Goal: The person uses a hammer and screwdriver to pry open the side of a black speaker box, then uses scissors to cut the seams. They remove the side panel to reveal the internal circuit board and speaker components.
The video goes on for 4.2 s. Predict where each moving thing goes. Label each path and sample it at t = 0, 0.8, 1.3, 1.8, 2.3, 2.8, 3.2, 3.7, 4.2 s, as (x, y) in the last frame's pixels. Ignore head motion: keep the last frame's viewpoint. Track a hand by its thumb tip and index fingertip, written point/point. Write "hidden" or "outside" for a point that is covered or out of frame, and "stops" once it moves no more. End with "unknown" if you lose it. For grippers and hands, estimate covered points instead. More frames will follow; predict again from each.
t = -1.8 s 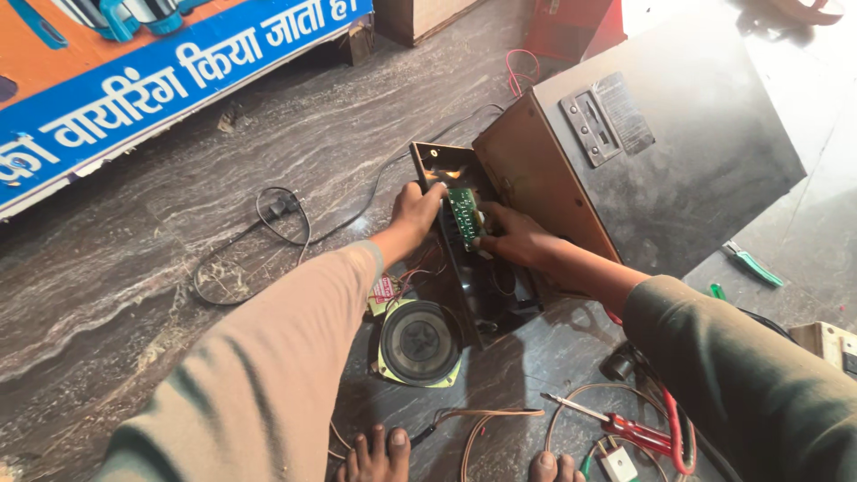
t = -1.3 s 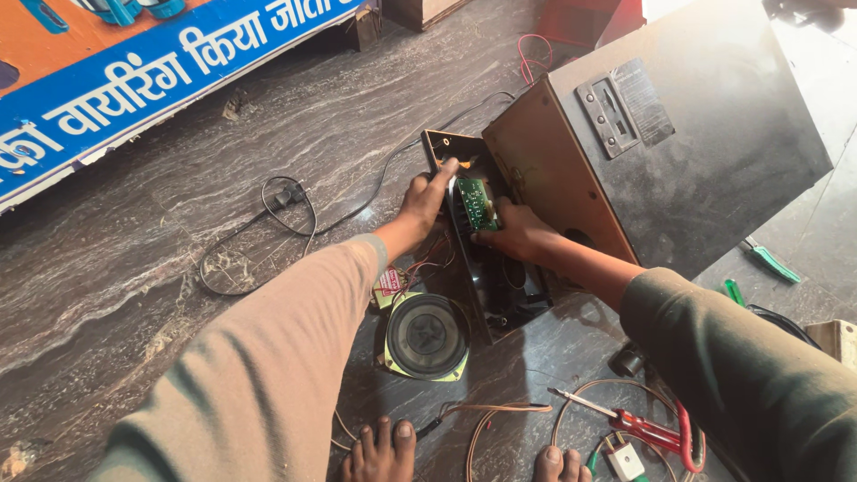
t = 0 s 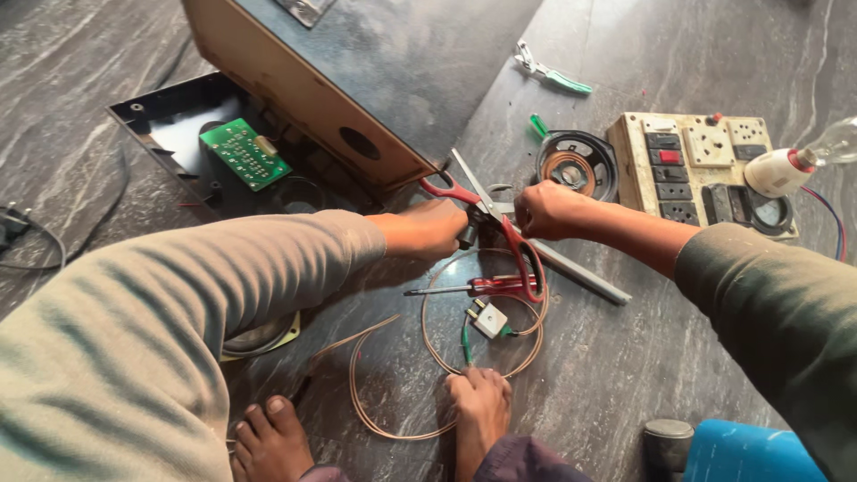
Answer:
red-handled screwdriver: (479, 287) (487, 289) (428, 239) (206, 109) (208, 91) outside outside (588, 16) (590, 47)
red-handled scissors: (495, 217) (516, 188) (514, 175) stops
left hand: (456, 244)/(448, 235) (467, 315)/(463, 302) (405, 245)/(409, 236) (218, 110)/(208, 102) (188, 2)/outside outside/(341, 17) outside/(455, 45) (597, 32)/(564, 100) (587, 72)/(560, 125)
right hand: (524, 230)/(524, 225) (511, 188)/(527, 186) (440, 261)/(439, 240) (196, 106)/(245, 144) (243, 102)/(265, 131) outside outside outside outside

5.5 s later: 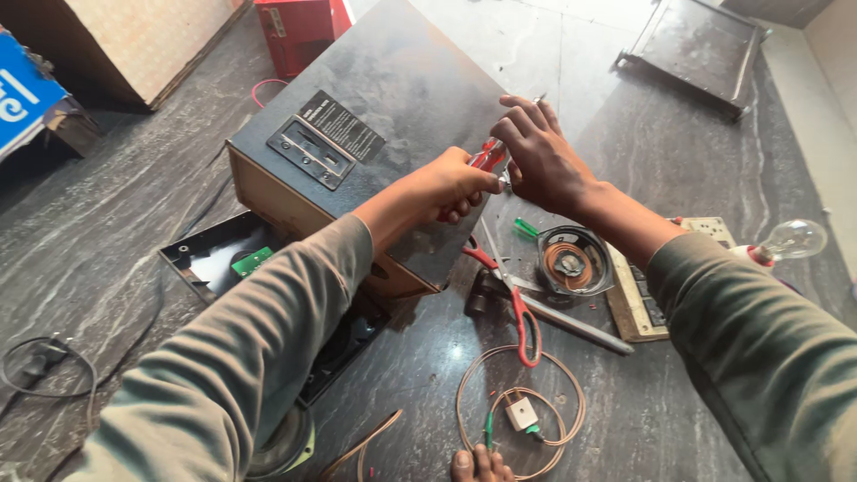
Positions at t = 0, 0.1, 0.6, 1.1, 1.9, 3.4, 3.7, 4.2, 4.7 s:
red-handled screwdriver: (493, 150) (487, 155) (447, 194) (425, 166) (407, 114) (493, 175) (465, 141) (424, 112) (433, 104)
claw hammer with metal handle: (552, 315) (552, 315) (552, 315) (552, 315) (552, 315) (531, 319) (551, 364) (605, 343) (577, 257)
red-handled scissors: (505, 276) (505, 276) (505, 276) (505, 276) (505, 276) (505, 276) (503, 309) (480, 323) (480, 323)
left hand: (500, 186)/(486, 188) (491, 189)/(477, 191) (418, 212)/(417, 197) (397, 199)/(386, 188) (414, 142)/(406, 132) (478, 83)/(465, 136) (434, 55)/(429, 102) (384, 25)/(391, 76) (399, 13)/(398, 74)
right hand: (506, 159)/(496, 133) (487, 168)/(496, 142) (443, 214)/(472, 196) (439, 174)/(454, 154) (451, 119)/(476, 69) (521, 311)/(528, 292) (515, 340)/(518, 283) (568, 329)/(577, 338) (541, 208)/(546, 235)

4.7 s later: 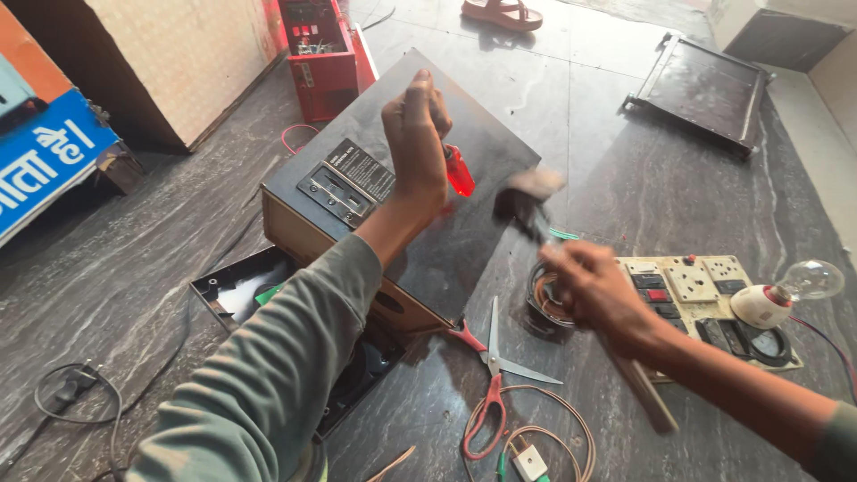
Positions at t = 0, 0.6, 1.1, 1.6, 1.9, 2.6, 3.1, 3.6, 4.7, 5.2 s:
red-handled screwdriver: (449, 153) (485, 139) (494, 123) (504, 106) (491, 147) (481, 143) (474, 140) (450, 152) (444, 195) (465, 174)
claw hammer with metal handle: (589, 297) (577, 231) (598, 260) (620, 195) (603, 266) (604, 246) (597, 276) (549, 235) (494, 243) (493, 225)
left hand: (419, 75)/(417, 126) (431, 55)/(438, 107) (453, 36)/(456, 92) (468, 18)/(473, 76) (451, 34)/(455, 79) (444, 6)/(455, 59) (415, 20)/(428, 65) (387, 32)/(407, 84) (370, 135)/(385, 159) (427, 195)/(423, 193)
right hand: (552, 248)/(558, 275) (561, 185)/(562, 229) (577, 178)/(580, 222) (612, 143)/(601, 193) (584, 187)/(587, 232) (577, 194)/(588, 232) (567, 195)/(571, 242) (515, 189)/(517, 223) (439, 208)/(465, 186) (452, 185)/(464, 171)

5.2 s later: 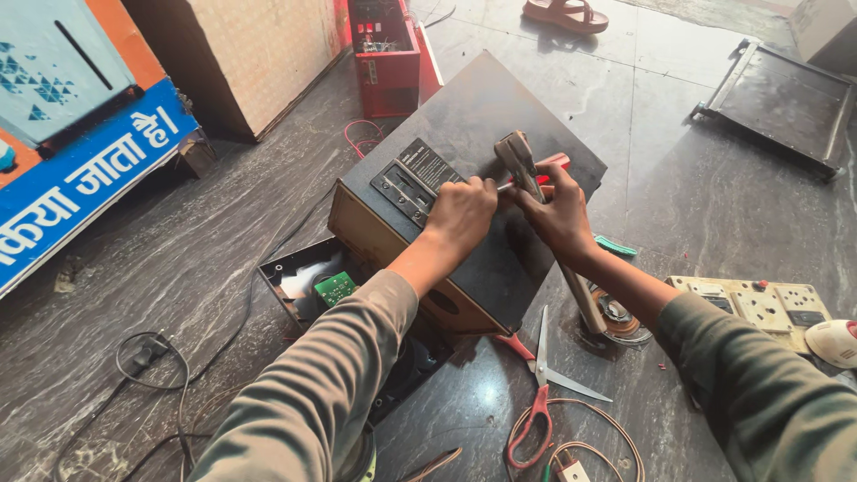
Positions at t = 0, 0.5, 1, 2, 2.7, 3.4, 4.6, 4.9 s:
red-handled screwdriver: (525, 179) (514, 185) (515, 187) (526, 186) (545, 173) (580, 148) (579, 162) (581, 170)
claw hammer with metal handle: (554, 234) (600, 240) (619, 249) (638, 274) (596, 390) (586, 387) stops
left hand: (483, 198)/(480, 195) (498, 198)/(483, 211) (496, 204)/(486, 214) (504, 210)/(492, 219) (514, 209)/(514, 213) (565, 178)/(565, 185) (562, 202)/(563, 207) (578, 186)/(562, 192)
right hand: (512, 190)/(525, 176) (552, 198)/(565, 207) (556, 201)/(584, 211) (574, 219)/(600, 230) (557, 325)/(563, 361) (590, 130)/(606, 139) (582, 111)/(582, 120) (583, 123)/(581, 132)

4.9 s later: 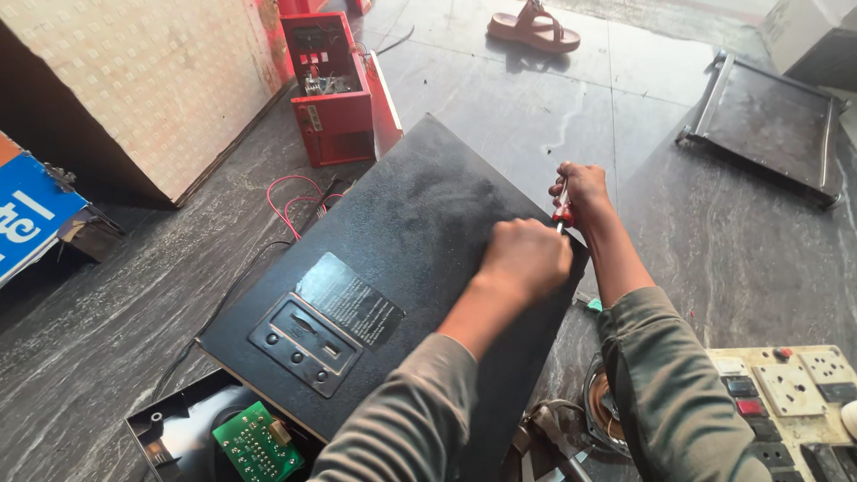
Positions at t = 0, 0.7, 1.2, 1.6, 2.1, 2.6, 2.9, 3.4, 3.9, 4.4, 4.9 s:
red-handled screwdriver: (562, 218) (561, 234) (567, 231) (523, 238) (558, 267) (563, 315) (555, 282) (536, 256) (527, 225) (490, 226) (498, 163)
red-handled scissors: outside outside outside outside outside outside outside outside (682, 355) (585, 297) (591, 265)
left hand: (562, 244)/(544, 250) (545, 229)/(527, 203) (544, 194)/(538, 195) (542, 177)/(545, 202) (538, 264)/(531, 272) (623, 247)/(605, 264) (573, 188)/(577, 215) (528, 155)/(541, 177) (530, 109)/(531, 143) (478, 107)/(471, 149) (464, 66)/(456, 125)
right hand: (560, 160)/(558, 169) (577, 176)/(574, 183) (579, 167)/(580, 176) (531, 178)/(518, 185) (596, 243)/(618, 224) (562, 316)/(572, 295) outside outside/(536, 440) (663, 363)/(629, 282) (561, 270)/(569, 231) (558, 245)/(547, 234)

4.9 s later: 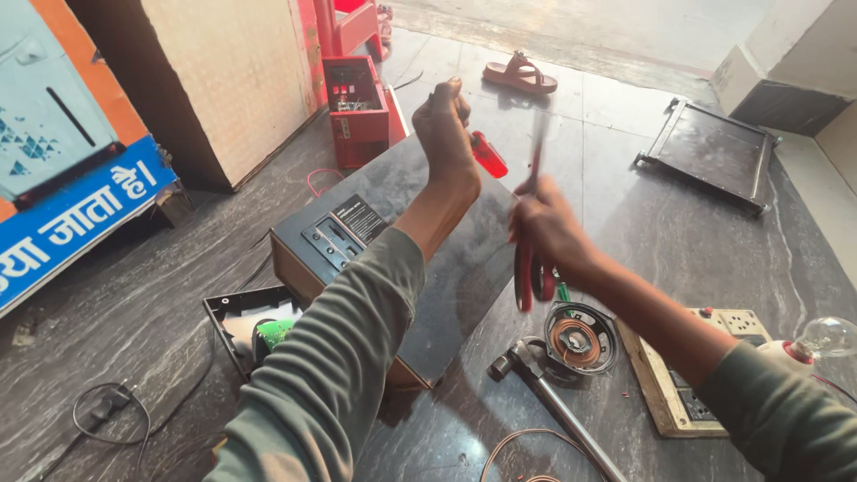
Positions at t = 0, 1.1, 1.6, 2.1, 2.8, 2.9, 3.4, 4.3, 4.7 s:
red-handled screwdriver: (475, 141) (483, 148) (492, 181) (474, 163) (460, 129) (467, 119) (467, 110) (474, 74) (461, 107)
red-handled scissors: (532, 201) (505, 169) (506, 179) (511, 175) (608, 17) (510, 206) (545, 94) (499, 177) (477, 154)
left hand: (454, 81)/(449, 115) (444, 96)/(448, 119) (426, 101)/(431, 128) (420, 92)/(424, 119) (414, 84)/(418, 114) (417, 77)/(420, 111) (427, 56)/(428, 91) (411, 40)/(417, 75) (401, 56)/(413, 85)
right hand: (518, 202)/(511, 197) (491, 184)/(502, 166) (486, 192)/(490, 175) (489, 183)/(503, 161) (528, 111)/(527, 91) (510, 173)/(512, 155) (528, 147)/(536, 135) (517, 200)/(522, 173) (490, 152)/(493, 121)

